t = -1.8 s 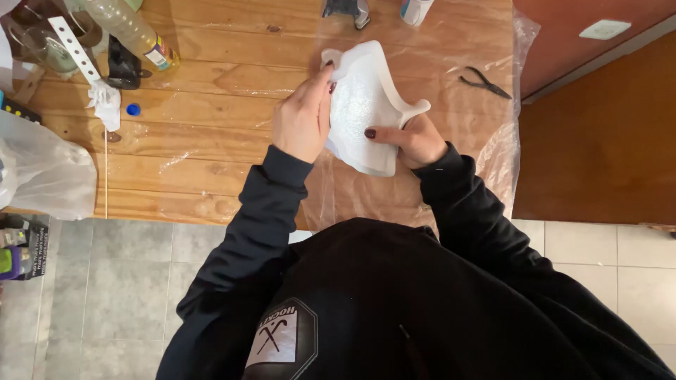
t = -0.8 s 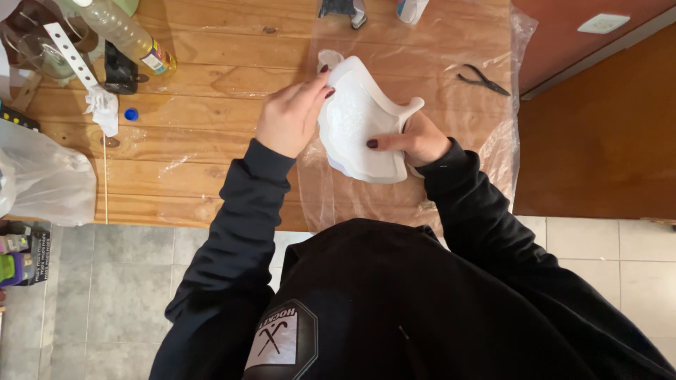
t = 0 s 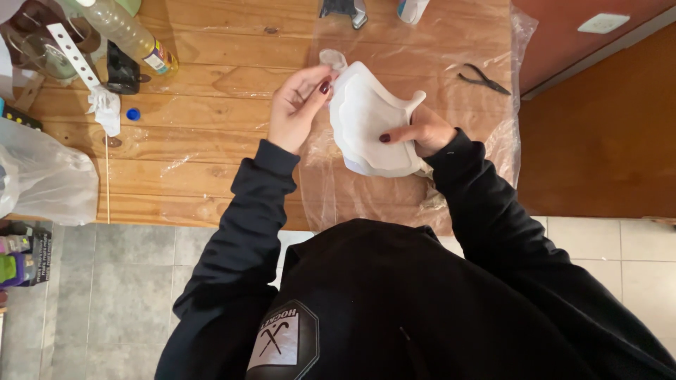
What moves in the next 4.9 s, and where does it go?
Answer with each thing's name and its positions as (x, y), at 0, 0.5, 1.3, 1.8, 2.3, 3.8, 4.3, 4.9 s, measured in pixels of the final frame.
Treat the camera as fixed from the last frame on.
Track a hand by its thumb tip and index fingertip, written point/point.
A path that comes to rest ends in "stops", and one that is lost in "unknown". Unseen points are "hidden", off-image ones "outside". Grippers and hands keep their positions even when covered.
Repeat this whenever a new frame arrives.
translucent leaf-shaped silicone mold: (370, 123) (370, 133) (363, 142) (372, 140) (369, 146) (363, 155) (363, 149) (360, 155)
white ginkgo-leaf plaster dish: (371, 126) (371, 136) (365, 143) (373, 141) (370, 147) (364, 166) stops
left hand: (325, 87)/(327, 69) (336, 98)/(342, 73) (327, 87)/(337, 89) (331, 87)/(331, 82) (323, 110)/(334, 102) (329, 128)/(343, 120) (328, 142)/(332, 124) (342, 152)/(342, 139)
right hand: (387, 140)/(372, 116) (387, 151)/(368, 118) (384, 160)/(370, 144) (392, 153)/(367, 126) (387, 154)/(366, 135) (386, 177)/(372, 164) (382, 153)/(364, 133) (376, 131)/(372, 129)

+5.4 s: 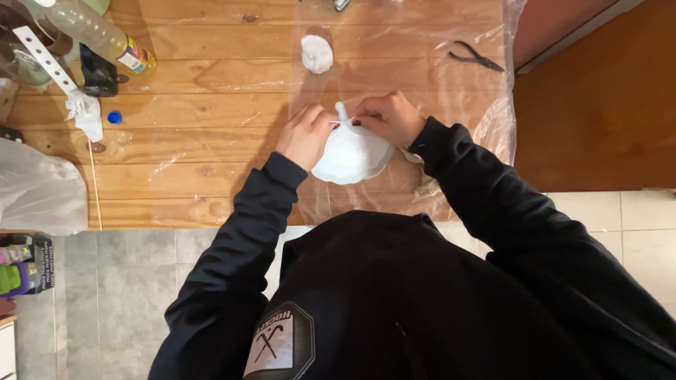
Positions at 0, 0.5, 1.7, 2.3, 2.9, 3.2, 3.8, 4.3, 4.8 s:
translucent leaf-shaped silicone mold: (349, 148) (347, 142) (349, 134) (338, 115) (341, 107) (342, 102) (347, 124) (357, 158) (351, 166)
white ginkgo-leaf plaster dish: (352, 154) (349, 147) (351, 139) (343, 118) (346, 111) (348, 106) (363, 121) (347, 145) (354, 175)
left hand: (331, 127)/(331, 123) (325, 125)/(332, 119) (326, 116)/(326, 114) (309, 103)/(309, 104) (311, 107)/(311, 109) (322, 120)/(314, 119) (343, 112)/(348, 96) (343, 146)/(328, 113) (334, 161)/(322, 161)
right hand: (356, 121)/(355, 118) (359, 117)/(358, 112) (361, 111)/(361, 103) (383, 102)/(390, 94) (381, 106)/(377, 103) (378, 105)/(370, 97) (374, 116)/(350, 108) (363, 143)/(348, 141) (366, 150)/(359, 153)

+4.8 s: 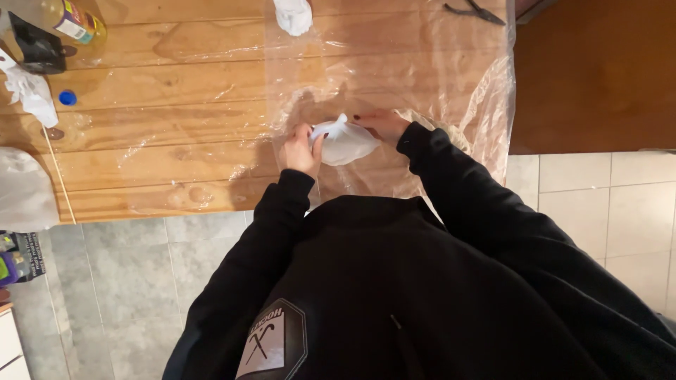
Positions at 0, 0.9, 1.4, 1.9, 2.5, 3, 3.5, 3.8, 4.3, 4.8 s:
translucent leaf-shaped silicone mold: (342, 138) (337, 136) (340, 127) (342, 128) (347, 144) (353, 160) (354, 164) (352, 165) (350, 167) (347, 168)
white ginkgo-leaf plaster dish: (346, 148) (344, 147) (344, 135) (347, 135) (354, 149) (342, 130) (334, 132) (334, 131) (332, 127) (332, 124)
left hand: (323, 134)/(311, 135) (317, 135)/(316, 120) (321, 130)/(325, 118) (329, 129)/(330, 129) (348, 158)/(331, 145) (357, 169)/(344, 157) (351, 161)/(341, 160) (347, 164)/(337, 159) (340, 164)/(334, 163) (338, 164)/(330, 160)
right hand: (358, 119)/(351, 123) (351, 134)/(354, 125) (351, 127)/(355, 121) (353, 130)/(356, 123) (359, 142)/(358, 136) (366, 151)/(362, 147) (363, 159)/(361, 155) (363, 167)/(362, 162) (362, 173)/(360, 167) (357, 175)/(357, 170)

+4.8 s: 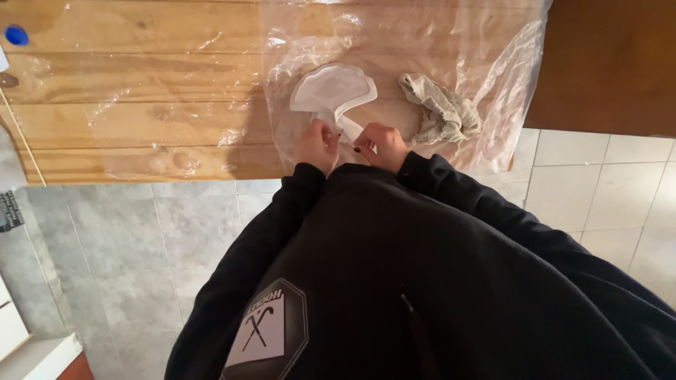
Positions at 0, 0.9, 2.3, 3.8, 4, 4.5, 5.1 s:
translucent leaf-shaped silicone mold: (346, 139) (345, 139) (340, 141) (320, 146) (320, 136) (364, 88) (365, 81)
white ginkgo-leaf plaster dish: (333, 89) (332, 91) (317, 85) (324, 70) (333, 82) stops
left hand: (337, 135)/(329, 130) (339, 132)/(336, 133) (328, 131)/(324, 137) (298, 132)/(291, 121) (299, 119)/(289, 105) (346, 100)/(347, 96) (336, 81)/(339, 72)
right hand: (358, 148)/(358, 143) (360, 145)/(360, 140) (330, 112)/(331, 116) (352, 105)/(345, 104) (343, 157)/(338, 90) (377, 62)/(376, 55) (378, 56)/(379, 41)

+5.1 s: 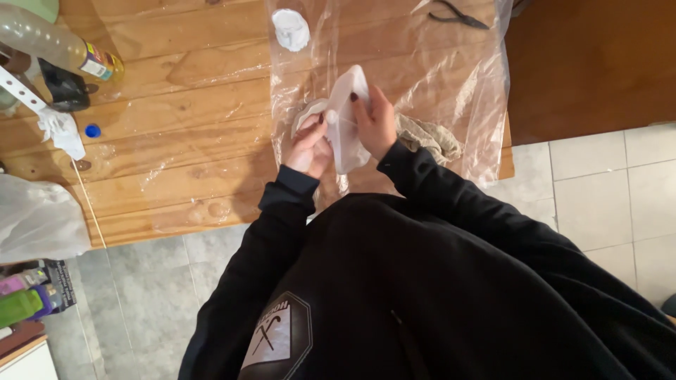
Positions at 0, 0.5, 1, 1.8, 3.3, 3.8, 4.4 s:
translucent leaf-shaped silicone mold: (348, 118) (359, 106) (343, 87) (379, 86) (512, 214) outside outside
left hand: (323, 122)/(325, 114) (342, 114)/(354, 101) (314, 91)/(327, 79) (352, 66)/(352, 53) (490, 187)/(502, 187) (536, 193)/(524, 210) (575, 173)/(583, 171)
right hand: (354, 98)/(354, 87) (363, 89)/(363, 73) (359, 92)/(362, 63) (393, 76)/(411, 79) (508, 243)/(506, 220) outside outside

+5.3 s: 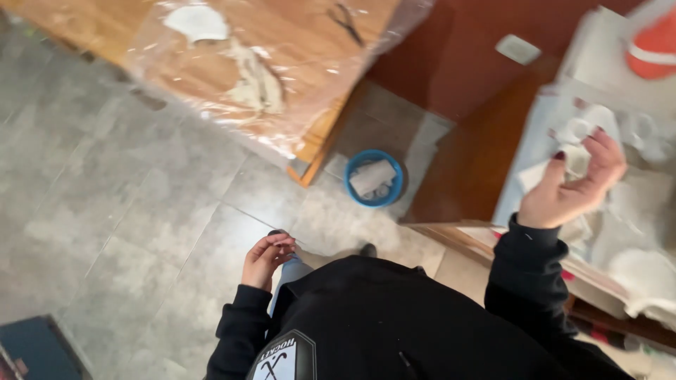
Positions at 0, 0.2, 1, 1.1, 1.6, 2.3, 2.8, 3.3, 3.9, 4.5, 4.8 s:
white ginkgo-leaf plaster dish: (198, 22) (198, 22) outside (156, 6) outside outside outside outside (124, 5) (425, 220) (474, 252)
left hand: (277, 246)/(285, 236) (191, 249)/(200, 239) (50, 149)/(73, 151) (40, 141)/(61, 141) (22, 59)/(43, 64) outside outside outside (127, 20)/(147, 23) (146, 12)/(160, 27) (129, 4)/(147, 36)
right hand: (562, 159)/(579, 148) (369, 105)/(372, 90) (170, 22)/outside (176, 28)/outside (161, 18)/outside outside outside outside (90, 32)/outside (393, 215)/(446, 240) (444, 246)/(496, 273)

